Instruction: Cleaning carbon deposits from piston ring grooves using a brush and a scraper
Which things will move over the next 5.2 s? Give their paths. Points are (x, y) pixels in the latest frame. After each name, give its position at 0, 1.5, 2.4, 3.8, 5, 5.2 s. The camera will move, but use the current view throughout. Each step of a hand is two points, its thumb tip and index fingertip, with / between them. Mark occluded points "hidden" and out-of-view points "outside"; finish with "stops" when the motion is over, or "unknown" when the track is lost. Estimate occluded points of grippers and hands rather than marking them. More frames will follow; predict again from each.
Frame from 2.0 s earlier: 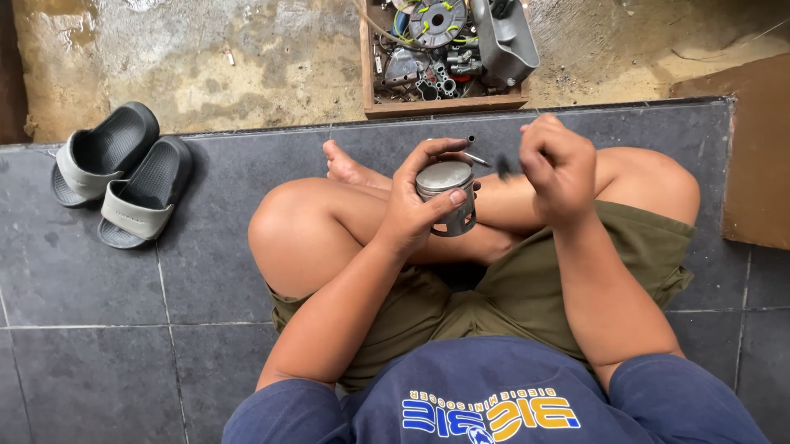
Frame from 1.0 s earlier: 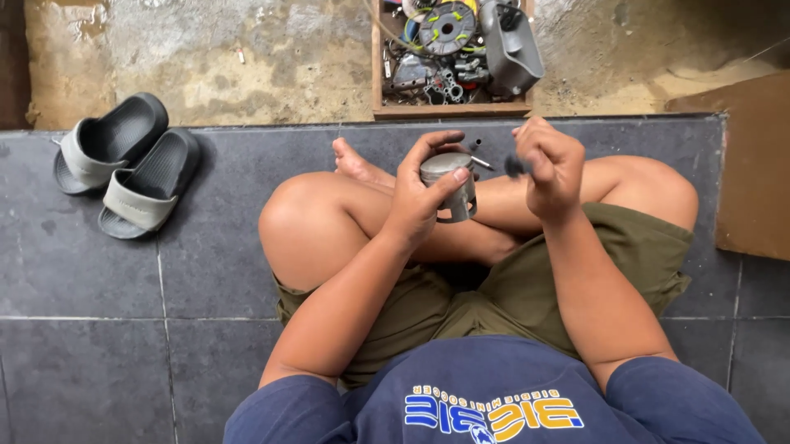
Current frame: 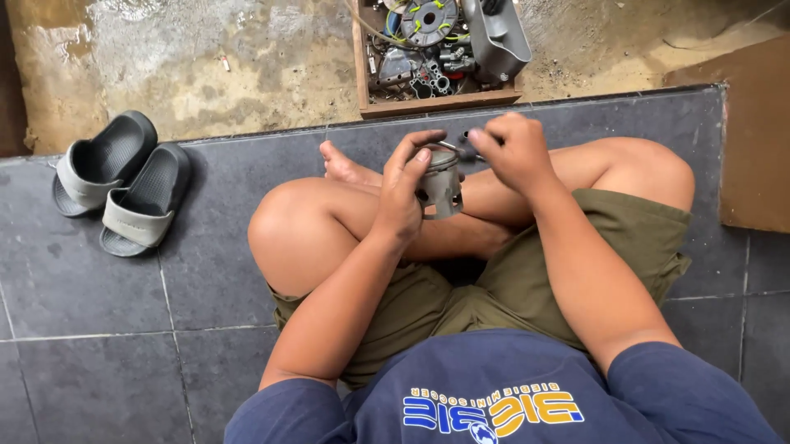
small black brush: (474, 144) (501, 209) (486, 202) (476, 141) (501, 179) (471, 132)
left hand: (428, 152)/(446, 132) (452, 175)/(439, 134) (424, 159)/(441, 129) (432, 152)/(441, 142) (444, 156)/(444, 140) (438, 156)/(439, 140)
right hand: (474, 133)/(501, 154) (494, 180)/(500, 193) (477, 164)/(499, 188) (473, 121)/(497, 151) (497, 139)/(506, 172) (476, 116)/(488, 146)

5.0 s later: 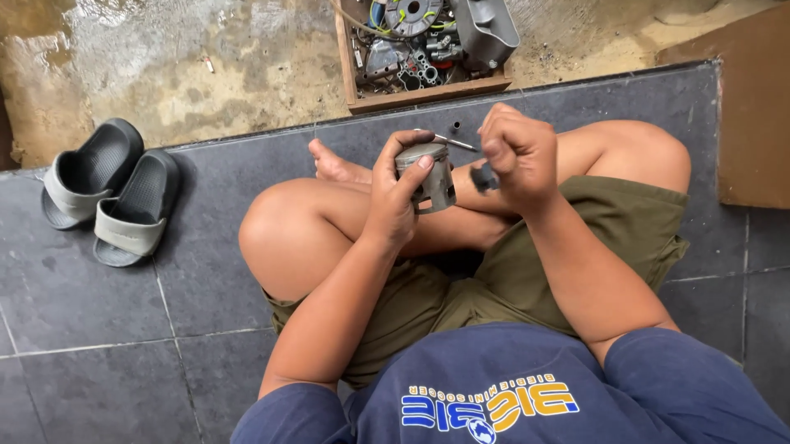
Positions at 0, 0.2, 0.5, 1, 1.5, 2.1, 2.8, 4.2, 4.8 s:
small black brush: (486, 174) (458, 124) (476, 166) (453, 128) (462, 125) (474, 184) (465, 118) (475, 163) (447, 148)
right hand: (478, 134)/(493, 166) (462, 108)/(477, 138) (470, 130)/(489, 163) (458, 110)/(475, 145) (467, 103)/(484, 138) (460, 152)/(486, 185) (467, 101)/(477, 136) (478, 124)/(495, 163) (447, 120)/(465, 156)

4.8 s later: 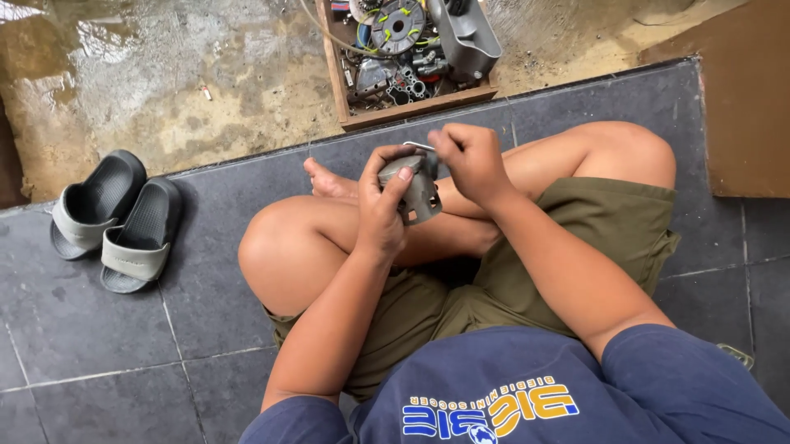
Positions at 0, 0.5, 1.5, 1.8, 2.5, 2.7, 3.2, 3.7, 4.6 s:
small black brush: (434, 158) (432, 147) (452, 140) (432, 149) (438, 167) (431, 142) (434, 153) (436, 162) (432, 175)
left hand: (402, 166)/(405, 151) (406, 166)/(406, 150) (410, 169)/(409, 152) (407, 168)/(408, 152) (414, 164)/(412, 148) (419, 167)/(415, 149) (414, 166)/(410, 147) stops
right hand: (433, 131)/(453, 165) (434, 128)/(454, 160) (451, 114)/(460, 149) (436, 126)/(454, 155) (430, 138)/(452, 171) (436, 122)/(453, 153) (436, 123)/(454, 157) (430, 136)/(452, 169) (426, 144)/(446, 175)

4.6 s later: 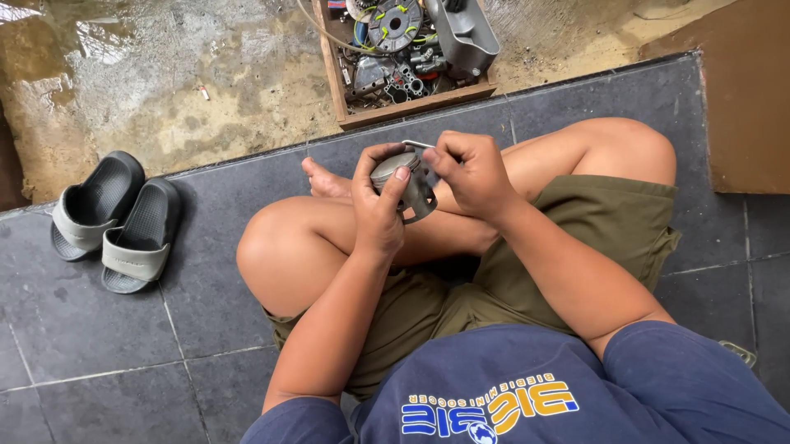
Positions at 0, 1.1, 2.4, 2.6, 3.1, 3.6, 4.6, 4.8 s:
small black brush: (428, 175) (426, 128) (429, 130) (432, 178) (428, 156) (424, 136) (426, 156) (428, 167)
right hand: (421, 144)/(442, 176) (432, 112)/(448, 146) (437, 114)/(456, 151) (420, 146)/(449, 183) (425, 130)/(444, 167) (429, 118)/(449, 155) (428, 129)/(452, 166) (419, 142)/(444, 176)

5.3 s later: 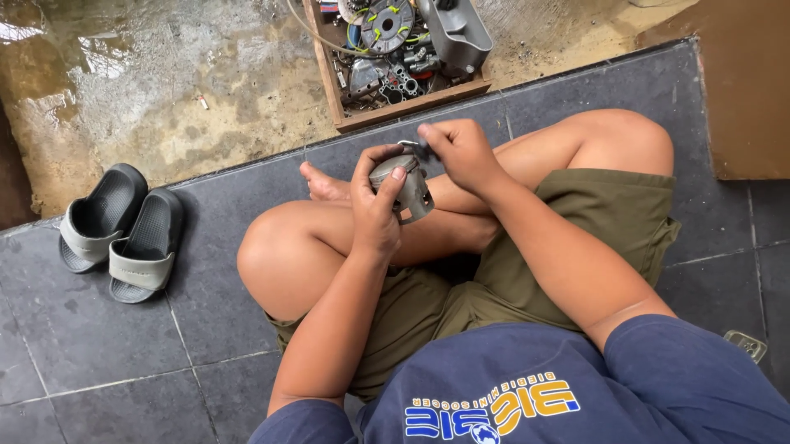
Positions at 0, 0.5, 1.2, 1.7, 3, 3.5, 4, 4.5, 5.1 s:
small black brush: (423, 150) (423, 141) (429, 165) (424, 158) (429, 154) (434, 175) (428, 141) (425, 151) (428, 155)
right hand: (422, 125)/(448, 160) (425, 120)/(444, 157) (418, 137)/(440, 171) (422, 130)/(448, 166) (422, 131)/(440, 166) (417, 147)/(441, 179) (429, 119)/(444, 159) (426, 126)/(442, 165) (425, 134)/(443, 168)

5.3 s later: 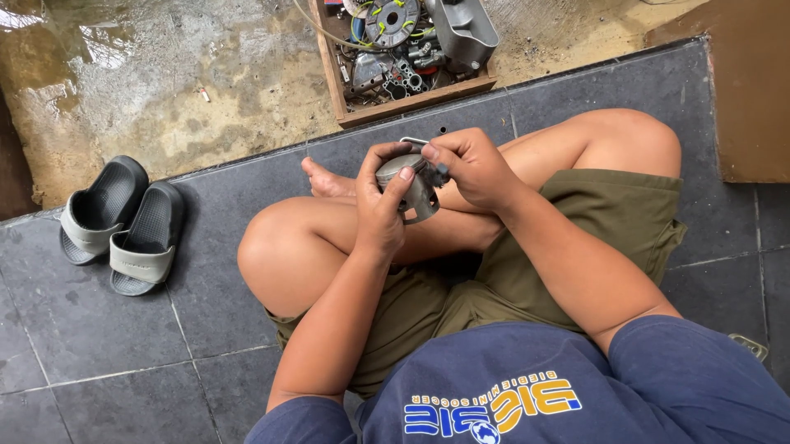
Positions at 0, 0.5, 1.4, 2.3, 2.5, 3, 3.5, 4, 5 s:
small black brush: (434, 173) (430, 146) (431, 149) (433, 153) (436, 162) (434, 158) (438, 158) (431, 178) (431, 153)
right hand: (422, 143)/(447, 177) (430, 122)/(446, 160) (430, 127)/(449, 164) (430, 131)/(448, 163) (426, 138)/(445, 170) (427, 136)/(444, 167) (429, 136)/(447, 168) (419, 151)/(447, 183) (427, 130)/(447, 163)

